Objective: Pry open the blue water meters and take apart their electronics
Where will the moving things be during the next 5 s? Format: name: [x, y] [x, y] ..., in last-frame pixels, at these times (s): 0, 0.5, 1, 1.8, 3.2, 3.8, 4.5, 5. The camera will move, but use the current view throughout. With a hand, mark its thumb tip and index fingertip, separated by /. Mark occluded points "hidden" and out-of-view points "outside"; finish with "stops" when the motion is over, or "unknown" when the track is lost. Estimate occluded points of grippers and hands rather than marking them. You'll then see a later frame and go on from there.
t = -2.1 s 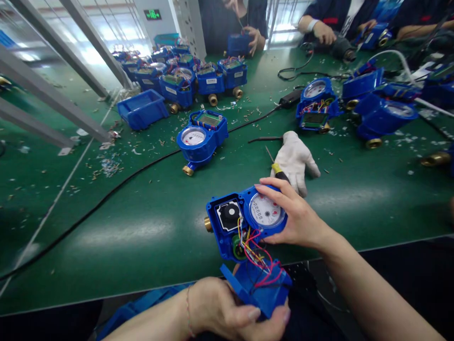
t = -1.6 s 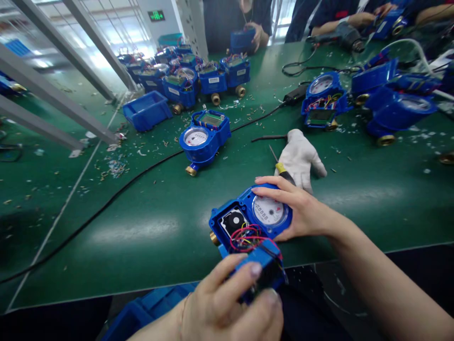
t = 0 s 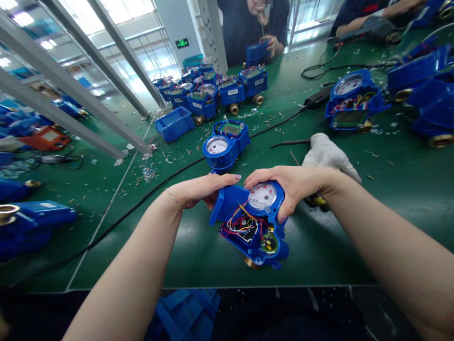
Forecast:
blue water meter with LCD module: [254, 218] [262, 221] [256, 234] [266, 235] [260, 236] stops
dark-handled cutting pliers: [291, 143] [291, 143] [291, 143] [291, 143] [279, 146] [312, 221] stops
left hand: [242, 177]/[241, 184] [260, 190]/[247, 183] [219, 249]/[213, 222] [233, 205]/[231, 194] [244, 195]/[247, 178] [243, 196]/[248, 178] [243, 197]/[249, 181] [243, 196]/[250, 182]
right hand: [279, 220]/[246, 191] [286, 230]/[256, 192] [266, 259]/[278, 209] [315, 179]/[316, 173] [287, 156]/[279, 134] [376, 225]/[323, 204] [362, 226]/[315, 210] unknown

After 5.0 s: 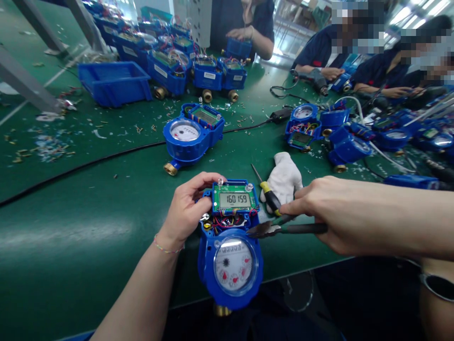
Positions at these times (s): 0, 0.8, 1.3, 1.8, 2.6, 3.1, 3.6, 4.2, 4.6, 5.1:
blue water meter with LCD module: [231, 244] [229, 245] [230, 247] [230, 248] [217, 242] [300, 244] [334, 185] [331, 157] stops
blue water meter with LCD module: [192, 134] [192, 134] [192, 134] [192, 134] [192, 134] [192, 134] [199, 132] [192, 177] [174, 234] [167, 218]
dark-handled cutting pliers: [280, 230] [278, 228] [285, 230] [280, 232] [243, 177] stops
white work glove: [284, 179] [284, 179] [284, 179] [284, 179] [284, 179] [284, 179] [284, 179] [282, 186] [324, 115] [218, 219]
left hand: [214, 199]/[224, 183] [211, 200]/[221, 183] [211, 200]/[222, 184] [211, 200]/[222, 184] [185, 217]/[180, 199] [345, 294]/[283, 213] [211, 142]/[174, 105] [190, 196]/[181, 148] [139, 241]/[186, 201] [223, 254]/[209, 211]

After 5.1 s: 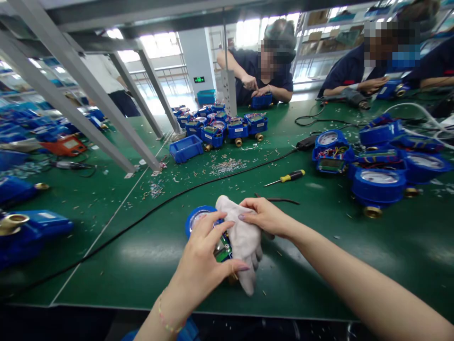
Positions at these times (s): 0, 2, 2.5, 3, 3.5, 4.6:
white work glove: [243, 237] [243, 226] [243, 226] [243, 226] [243, 226] [234, 237]
yellow and black screwdriver: [286, 178] [269, 222] [265, 226] [261, 228] [265, 240] [243, 219]
left hand: [246, 262]/[235, 228] [233, 255]/[238, 234] [232, 255]/[232, 236] [230, 258]/[231, 234] [228, 266]/[223, 219] [227, 265]/[220, 235]
right hand: [238, 216]/[235, 216] [279, 246]/[282, 233] unknown

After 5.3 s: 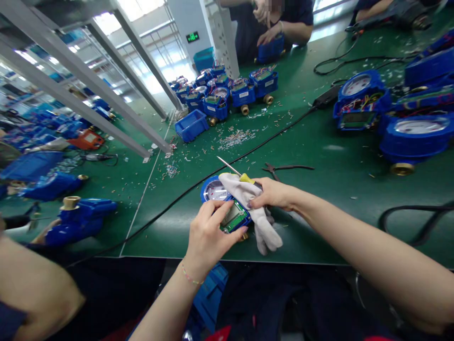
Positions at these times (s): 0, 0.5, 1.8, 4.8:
blue water meter with LCD module: [225, 206] [231, 211] [242, 225] [253, 218]
white work glove: [254, 208] [272, 168] [268, 224] [284, 233]
yellow and black screwdriver: [246, 180] [278, 141] [269, 189] hidden
left hand: [242, 225]/[233, 203] [236, 224]/[212, 195] [246, 244]/[224, 210] [266, 245]/[272, 240]
right hand: [250, 206]/[242, 194] [266, 162]/[267, 158] [261, 193]/[256, 197] unknown

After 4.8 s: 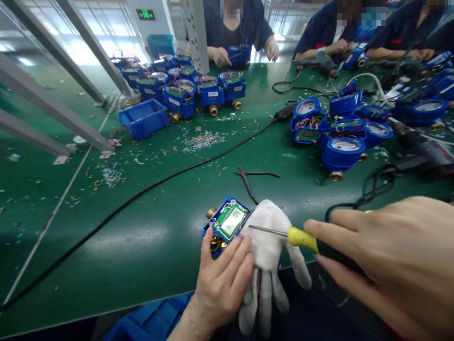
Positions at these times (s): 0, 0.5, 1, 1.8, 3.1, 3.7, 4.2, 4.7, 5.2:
blue water meter with LCD module: [233, 237] [233, 235] [234, 235] [234, 234] [243, 229] [241, 232] [241, 234] [232, 232] [226, 236]
white work glove: [268, 251] [268, 251] [268, 251] [268, 251] [268, 251] [268, 251] [253, 253] [296, 211] [255, 216]
yellow and black screwdriver: hidden hidden [284, 229] [288, 227] [287, 241] [310, 216] [249, 202] [309, 181] [249, 194]
left hand: [251, 270]/[256, 260] [260, 274]/[256, 261] [260, 273]/[255, 259] [258, 272]/[255, 261] [239, 225]/[238, 204] [234, 231]/[227, 204] [233, 235]/[230, 222] [215, 218]/[222, 196] [240, 206]/[217, 184]

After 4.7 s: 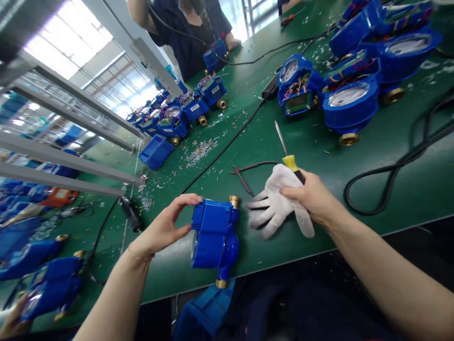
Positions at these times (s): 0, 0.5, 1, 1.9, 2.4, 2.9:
blue water meter with LCD module: [214, 235] [213, 238] [208, 220] [200, 227] [198, 234] [197, 233]
white work glove: [279, 201] [241, 214] [273, 228] [273, 212] stops
yellow and black screwdriver: [290, 164] [234, 194] [264, 190] [218, 213] [215, 217] [213, 219]
left hand: [197, 225]/[199, 205] [219, 210]/[203, 193] [206, 243]/[211, 220] [206, 266]/[186, 229] [210, 269]/[193, 247] [208, 270]/[190, 249]
right hand: [274, 196]/[275, 183] [225, 226]/[231, 206] [249, 211]/[258, 202] [206, 241]/[214, 222] [208, 248]/[215, 226] [206, 250]/[214, 228]

